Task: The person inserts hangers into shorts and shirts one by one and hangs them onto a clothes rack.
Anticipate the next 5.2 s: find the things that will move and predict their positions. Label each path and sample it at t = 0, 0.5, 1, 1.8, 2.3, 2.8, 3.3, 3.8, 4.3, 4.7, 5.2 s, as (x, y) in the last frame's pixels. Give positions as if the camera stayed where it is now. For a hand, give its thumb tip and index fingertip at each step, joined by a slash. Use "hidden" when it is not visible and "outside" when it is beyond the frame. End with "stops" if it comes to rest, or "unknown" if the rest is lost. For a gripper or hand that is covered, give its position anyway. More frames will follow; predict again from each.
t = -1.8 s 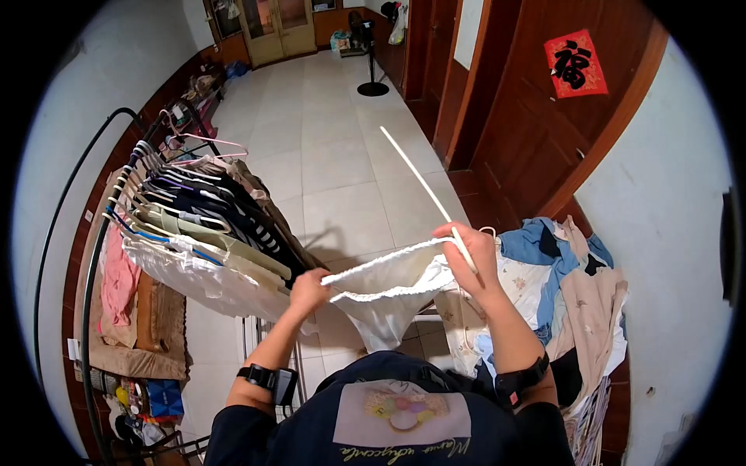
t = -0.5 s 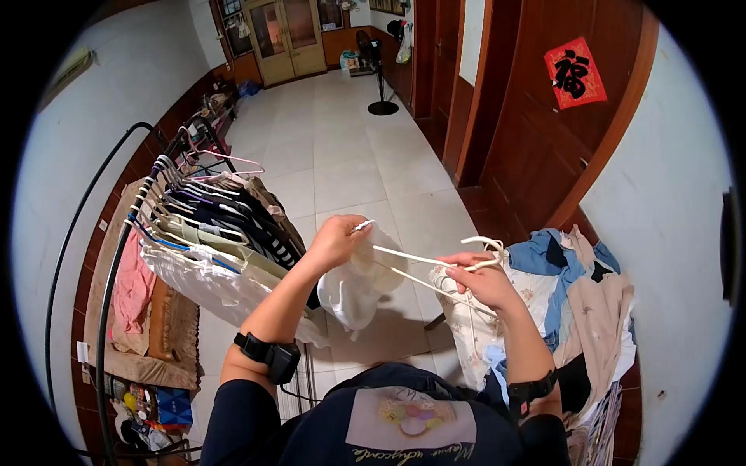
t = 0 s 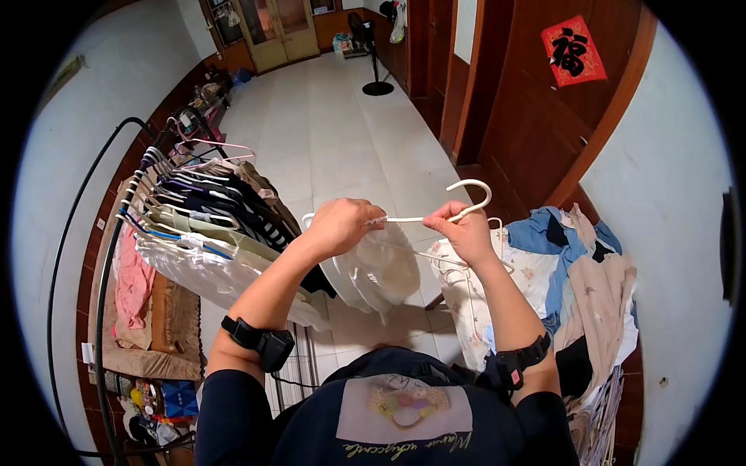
white shorts: (373, 270) (383, 275) (362, 280) (363, 284) (375, 277) (375, 270) (378, 262) (371, 259) (385, 292) (399, 285) (399, 302)
cream plastic hanger: (441, 221) (456, 218) (453, 212) (367, 216) (354, 206) (365, 202) (361, 189) (361, 163) (370, 217) (359, 169) (371, 187)
left hand: (377, 224)/(380, 219) (392, 220)/(392, 212) (383, 218)/(383, 214) (316, 237)/(316, 231) (299, 226)/(300, 218) (306, 222)/(306, 214) (305, 211)/(303, 207) (296, 203)/(290, 201) (313, 247)/(314, 243) (294, 219)/(301, 217) (301, 236)/(306, 229)
right hand: (425, 217)/(430, 222) (448, 223)/(459, 216) (395, 308)/(398, 275) (446, 285)/(451, 278) (473, 266)/(475, 259) (478, 248)/(477, 244) (459, 215)/(455, 190) (460, 203)/(465, 186) (461, 249)/(463, 237) (484, 193)/(494, 197) (486, 233)/(488, 222)

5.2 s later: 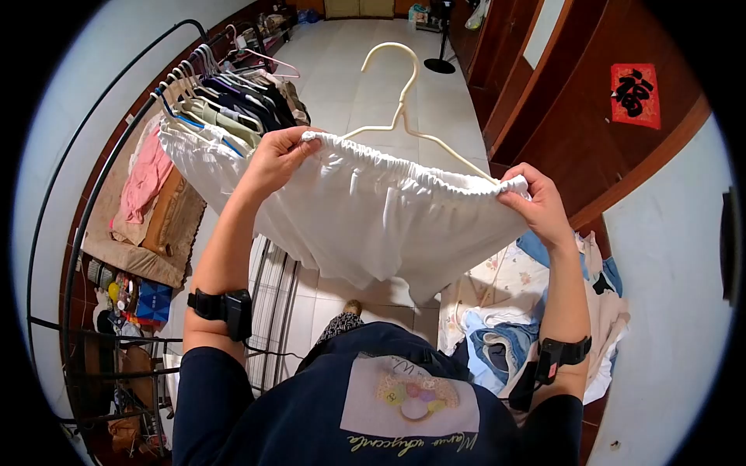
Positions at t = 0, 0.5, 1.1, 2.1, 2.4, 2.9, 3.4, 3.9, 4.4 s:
white shorts: (390, 221) (374, 223) (332, 206) (239, 224) (207, 204) (198, 191) (209, 187) (236, 196) (236, 196)
cream plastic hanger: (400, 125) (376, 129) (328, 106) (177, 155) (150, 136) (157, 124) (169, 128) (183, 125) (183, 125)
left hand: (319, 141)/(325, 138) (306, 165)/(299, 139) (265, 134)/(266, 133) (168, 205)/(169, 199) (149, 169)/(151, 164) (159, 153)/(156, 153) (167, 153)/(168, 144) (175, 184)/(167, 174) (327, 241)/(327, 243)
right hand: (497, 195)/(503, 186) (490, 205)/(496, 186) (442, 182)/(476, 175) (276, 182)/(278, 169) (219, 151)/(219, 142) (209, 148)/(209, 141) (215, 153)/(207, 138) (304, 194)/(307, 180) (522, 298)/(534, 293)

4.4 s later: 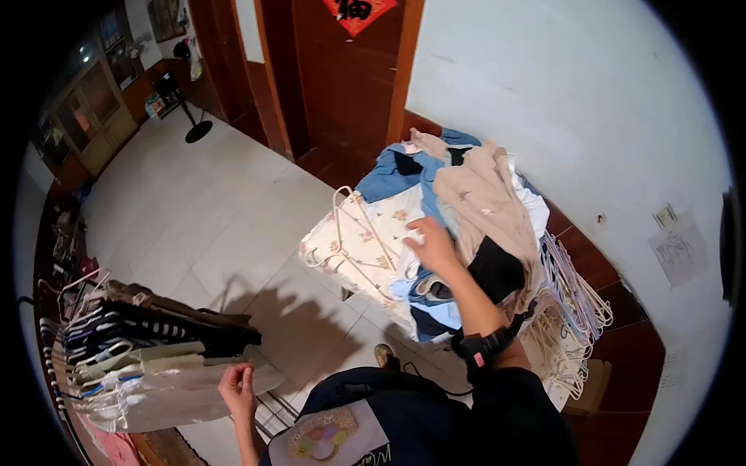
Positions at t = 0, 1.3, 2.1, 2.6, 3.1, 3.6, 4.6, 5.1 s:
black shorts: (497, 270) (525, 248) (435, 291) (292, 353) (263, 382) (274, 376) (263, 338) (282, 318)
cream plastic hanger: (340, 248) (340, 248) (340, 248) (340, 248) (344, 253) (344, 252) (363, 251) (300, 275)
left hand: (248, 367)/(249, 368) (332, 325)/(330, 322) (366, 273)/(365, 264) (231, 364)/(227, 358) (233, 385)/(228, 372) (242, 384)/(235, 364) (235, 324)/(230, 298) (254, 294)/(256, 268)
right hand: (407, 242)/(411, 228) (533, 222)/(525, 215) (460, 248)/(452, 191) (368, 336)/(362, 324) (363, 275)/(362, 267) (367, 280)/(369, 272) (355, 268)/(360, 274) (298, 328)/(312, 306)

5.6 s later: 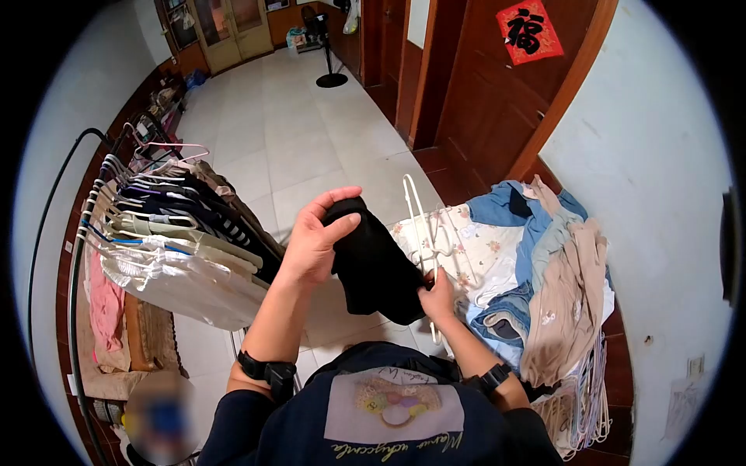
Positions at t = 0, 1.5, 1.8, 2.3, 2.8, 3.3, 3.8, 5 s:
black shorts: (375, 266) (374, 271) (373, 269) (377, 262) (318, 252) (359, 273) (373, 278) hidden
cream plastic hanger: (431, 256) (482, 230) (477, 238) (483, 240) (462, 269) (432, 268) (452, 246) hidden
left hand: (354, 219)/(360, 192) (307, 228)/(308, 231) (307, 221)/(313, 220) (320, 196)/(323, 202) (331, 191)/(322, 198) (356, 216)/(344, 212) (382, 235)/(385, 223) unknown
right hand: (420, 285)/(429, 277) (472, 265)/(475, 261) (466, 274)/(469, 267) (469, 276)/(476, 273) (465, 278)/(456, 264) (422, 271)/(415, 259) (439, 248)/(465, 229) unknown

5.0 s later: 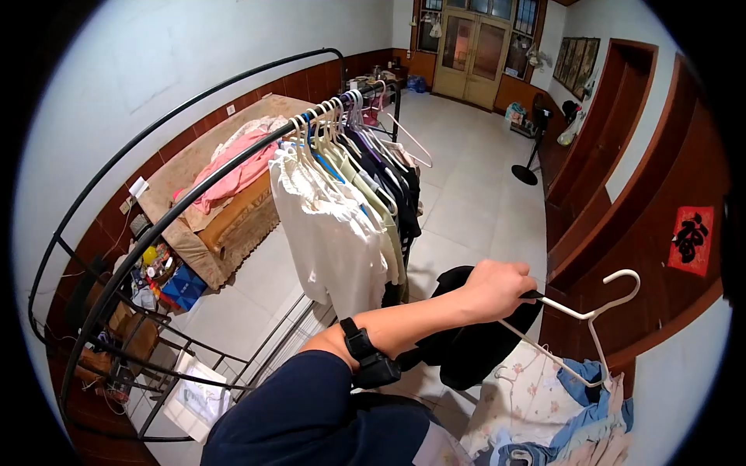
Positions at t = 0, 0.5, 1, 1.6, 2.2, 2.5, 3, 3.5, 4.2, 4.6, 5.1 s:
black shorts: hidden hidden hidden (499, 327) (494, 357) (503, 358) (523, 355) (514, 361) (533, 364) (527, 355) (524, 349)
cream plastic hanger: hidden hidden hidden (609, 302) (520, 301) (522, 288) (529, 307) (547, 305) (572, 315) (562, 309) (551, 295)

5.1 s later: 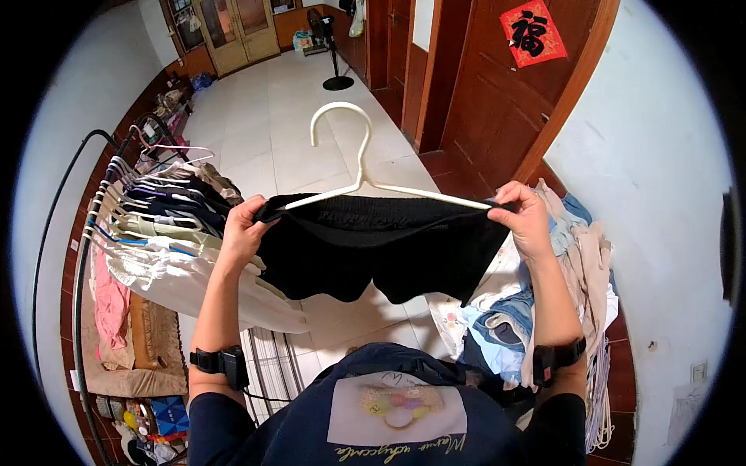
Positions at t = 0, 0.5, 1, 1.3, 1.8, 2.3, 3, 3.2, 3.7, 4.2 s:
black shorts: (379, 250) (369, 242) (360, 274) (359, 294) (369, 315) (342, 385) (159, 369) (138, 355) (133, 319) (142, 308)
cream plastic hanger: (362, 182) (350, 169) (355, 198) (349, 217) (356, 305) (300, 293) (139, 296) (116, 277) (123, 267) (121, 261)
left hand: (280, 216)/(272, 214) (270, 214)/(266, 214) (277, 245)/(264, 234) (282, 268)/(275, 260) (302, 331)/(289, 321) (249, 333)/(241, 329) (136, 320)/(128, 313) (115, 299)/(108, 293) (124, 286)/(118, 279) (124, 279)/(119, 272)
right hand: (489, 212)/(502, 200) (483, 194)/(487, 193) (492, 204)/(495, 202) (471, 215)/(477, 210) (465, 273)/(467, 266) (432, 291)/(438, 281) (218, 306)/(221, 304) (173, 291)/(177, 290) (158, 284)/(162, 279) (161, 275)/(165, 266)

